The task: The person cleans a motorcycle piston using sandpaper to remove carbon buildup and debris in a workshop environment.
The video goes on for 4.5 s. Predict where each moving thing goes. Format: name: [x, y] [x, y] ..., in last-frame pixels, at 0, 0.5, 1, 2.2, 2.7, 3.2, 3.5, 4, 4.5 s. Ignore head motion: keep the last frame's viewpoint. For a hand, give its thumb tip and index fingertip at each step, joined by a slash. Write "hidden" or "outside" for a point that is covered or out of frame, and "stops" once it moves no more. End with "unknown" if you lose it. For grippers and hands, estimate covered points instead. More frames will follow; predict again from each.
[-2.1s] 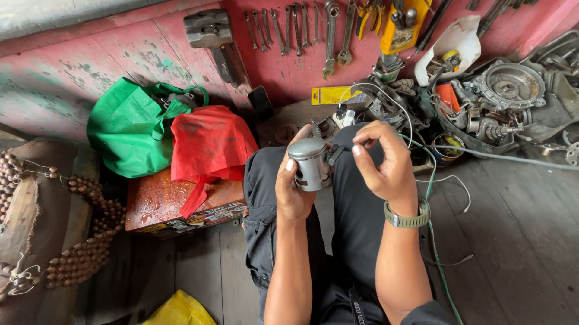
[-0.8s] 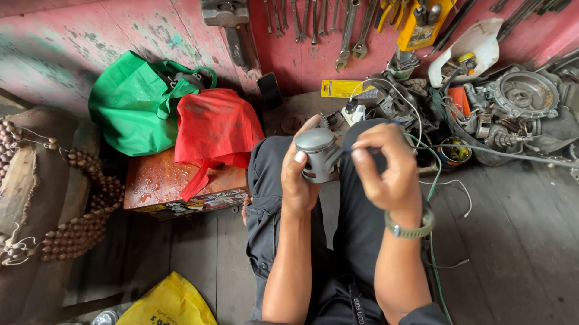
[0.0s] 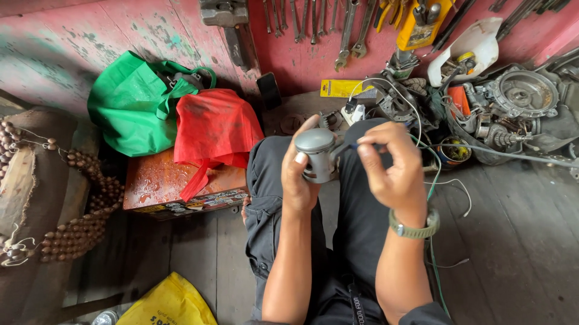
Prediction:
blue stick with sandpaper tip: [345, 147] [333, 157] [346, 146] [336, 156] [342, 156] [351, 148] [336, 161] [347, 150] [347, 146]
left hand: [299, 155]/[311, 116] [302, 155]/[314, 116] [300, 156]/[314, 115] [304, 157]/[319, 117] [299, 157]/[315, 117] [291, 158]/[314, 121] [298, 159]/[320, 127] stops
right hand: [363, 141]/[361, 142] [351, 148]/[350, 149] [363, 139]/[361, 140] [353, 143]/[351, 148] [356, 145]/[353, 148] [366, 140]/[363, 145] [352, 148]/[349, 152] [362, 142]/[359, 145] [362, 140]/[359, 145]

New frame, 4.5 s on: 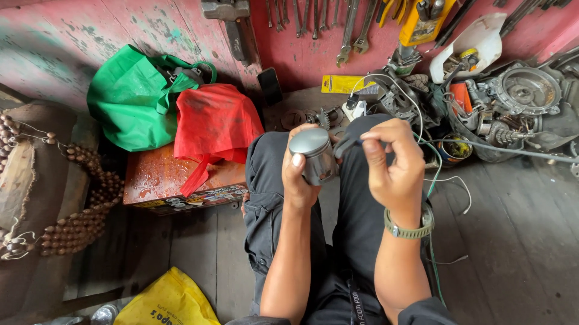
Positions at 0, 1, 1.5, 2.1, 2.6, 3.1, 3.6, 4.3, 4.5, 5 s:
blue stick with sandpaper tip: [348, 144] [366, 135] [360, 135] [331, 157] [334, 152] [350, 145] [354, 146] [376, 130] [348, 141] [340, 147]
left hand: [297, 157]/[318, 124] [284, 160]/[320, 130] [290, 154]/[328, 128] [289, 161]/[327, 130] [289, 163]/[328, 132] [297, 169]/[324, 136] [299, 169]/[323, 134] [309, 158]/[322, 117] [306, 154]/[322, 119] [290, 152]/[317, 114]
right hand: [364, 137]/[360, 142] [381, 129]/[376, 133] [379, 130]/[378, 133] [350, 143]/[350, 147] [353, 142]/[354, 145] [367, 137]/[365, 140] [370, 136]/[369, 140] [392, 127]/[388, 131] [367, 132]/[364, 136] [359, 135]/[358, 138]

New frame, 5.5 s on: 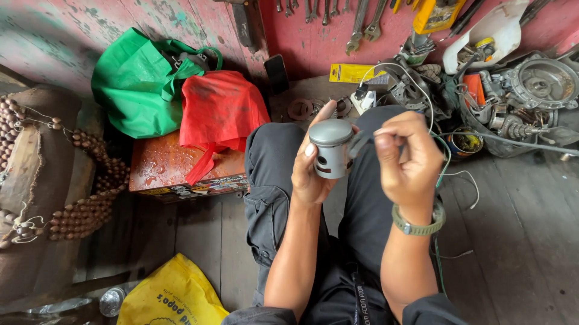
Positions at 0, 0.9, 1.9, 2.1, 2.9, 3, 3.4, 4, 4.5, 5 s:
gray metal piston: [332, 148] [327, 149] [312, 152] [316, 151] [327, 155] [326, 155] [330, 156] [326, 159] [320, 157] [318, 157]
blue stick with sandpaper tip: [363, 140] [340, 153] [380, 134] [386, 130] [343, 148] [357, 143] [344, 153] [369, 139] stops
left hand: [310, 149]/[328, 101] [312, 153]/[329, 107] [286, 152]/[317, 120] [286, 146]/[328, 121] [306, 156]/[340, 128] [305, 157]/[338, 128] [309, 161]/[342, 130] [306, 162]/[341, 131] [300, 161]/[334, 129] [299, 161]/[332, 129]
right hand: [379, 130]/[377, 134] [360, 137]/[359, 140] [401, 126]/[398, 131] [406, 121]/[404, 129] [362, 132]/[362, 138] [374, 131]/[373, 136] [363, 136]/[362, 143] [387, 129]/[384, 134] stops

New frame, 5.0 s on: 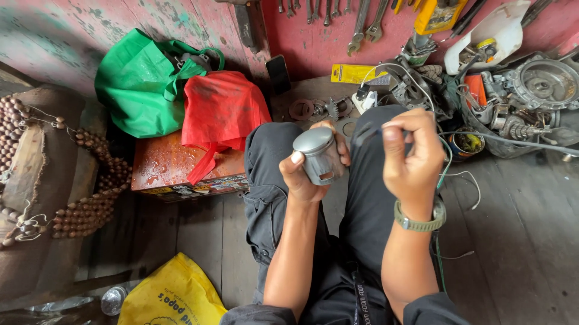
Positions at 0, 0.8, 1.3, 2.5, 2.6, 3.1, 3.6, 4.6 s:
gray metal piston: [318, 155] [332, 159] [339, 163] [338, 160] [334, 161] stops
blue stick with sandpaper tip: [367, 134] [340, 156] [355, 154] [352, 154] [366, 147] [359, 147] [362, 147] [347, 160]
left hand: [299, 160]/[332, 127] [313, 160]/[343, 128] [316, 165]/[350, 134] [316, 159]/[352, 124] [312, 158]/[348, 120] [314, 158]/[344, 116] [310, 158]/[334, 117] [314, 157]/[328, 123]
right hand: [386, 124]/[384, 129] [357, 140]/[353, 146] [370, 134]/[366, 144] [368, 134]/[364, 145] [383, 131]/[377, 138] [377, 129]/[374, 139] [379, 128]/[373, 139] [364, 142]/[363, 150]

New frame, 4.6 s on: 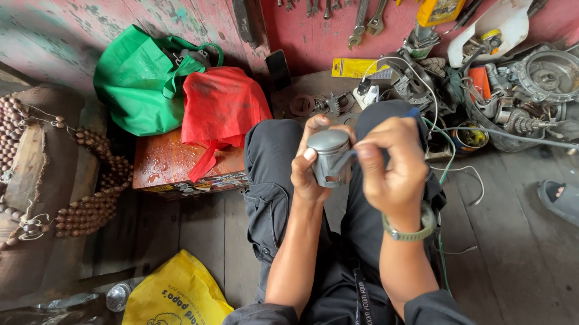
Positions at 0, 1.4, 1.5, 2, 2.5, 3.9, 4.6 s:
blue stick with sandpaper tip: [345, 157] [345, 153] [368, 140] [375, 135] [376, 133] [372, 134] [348, 150]
left hand: [311, 154]/[325, 119] [317, 154]/[324, 122] [311, 154]/[318, 122] [305, 153]/[312, 123] [304, 153]/[311, 122] [302, 154]/[311, 122] [315, 156]/[322, 122]
right hand: [362, 138]/[361, 146] [363, 131]/[360, 143] [385, 124]/[380, 136] [391, 121]/[386, 132] [391, 120]/[385, 130] [389, 120]/[384, 131] [367, 128]/[362, 139]

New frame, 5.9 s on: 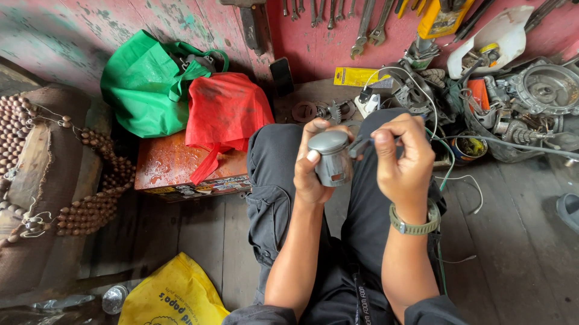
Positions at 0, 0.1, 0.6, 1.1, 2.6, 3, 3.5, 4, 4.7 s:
blue stick with sandpaper tip: [362, 144] [352, 151] [353, 150] [362, 145] [360, 152] [354, 155] [358, 149] [362, 145] [353, 156]
left hand: [313, 155]/[323, 123] [317, 155]/[327, 123] [317, 154]/[327, 120] [314, 153]/[330, 115] [321, 149]/[337, 110] [321, 150]/[332, 109] stops
right hand: [380, 127]/[375, 139] [369, 130]/[366, 143] [370, 131]/[366, 144] [378, 127]/[373, 141] [375, 133]/[371, 144] [368, 135]/[367, 145] [372, 134]/[371, 143] [377, 128]/[376, 137] [365, 135]/[365, 144]

